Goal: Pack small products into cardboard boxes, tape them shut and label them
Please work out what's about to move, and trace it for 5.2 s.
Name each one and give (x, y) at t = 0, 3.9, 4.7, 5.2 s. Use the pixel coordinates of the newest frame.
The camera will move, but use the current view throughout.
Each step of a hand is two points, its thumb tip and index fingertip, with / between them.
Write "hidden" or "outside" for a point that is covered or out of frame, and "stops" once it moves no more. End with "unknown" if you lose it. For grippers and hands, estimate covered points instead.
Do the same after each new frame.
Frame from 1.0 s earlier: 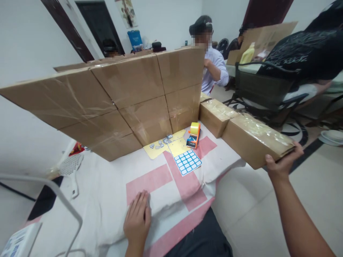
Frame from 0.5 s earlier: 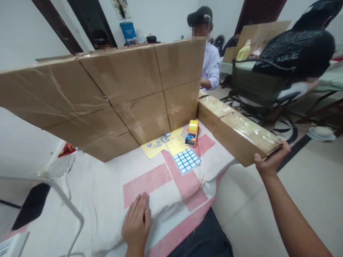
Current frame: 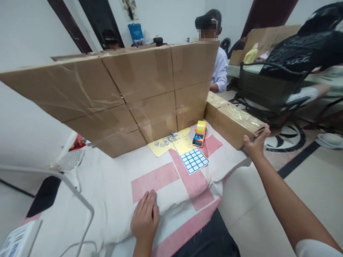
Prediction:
large taped cardboard box: (237, 126) (230, 120) stops
small cardboard box: hidden (142, 167) (135, 166) (134, 162)
white and brown snack pouch: hidden (81, 157) (135, 161) (131, 161)
left hand: (152, 204)/(156, 191) (26, 169)/(30, 168) (121, 171)/(124, 161) (104, 170)/(104, 162)
right hand: (241, 134)/(259, 124) (157, 169)/(157, 160) unknown

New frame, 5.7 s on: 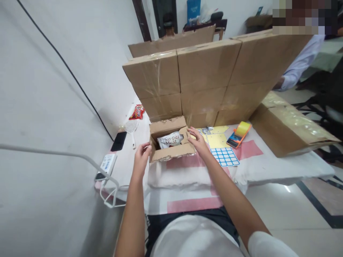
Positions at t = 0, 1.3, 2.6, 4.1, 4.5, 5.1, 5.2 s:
orange tape dispenser with yellow tape: (239, 134) (239, 134) (211, 148) (248, 142) (237, 136) (234, 136) (234, 136)
left hand: (150, 145)/(150, 145) (172, 149)/(173, 138) (181, 155)/(177, 142) (168, 158)/(167, 157) (167, 150)/(162, 141) (167, 151)/(158, 139) (160, 153)/(150, 143)
right hand: (188, 137)/(187, 129) (192, 134)/(190, 128) (214, 145)/(212, 141) (261, 137)/(250, 137) (247, 129)/(241, 126) (169, 143)/(171, 146) (169, 138)/(170, 141)

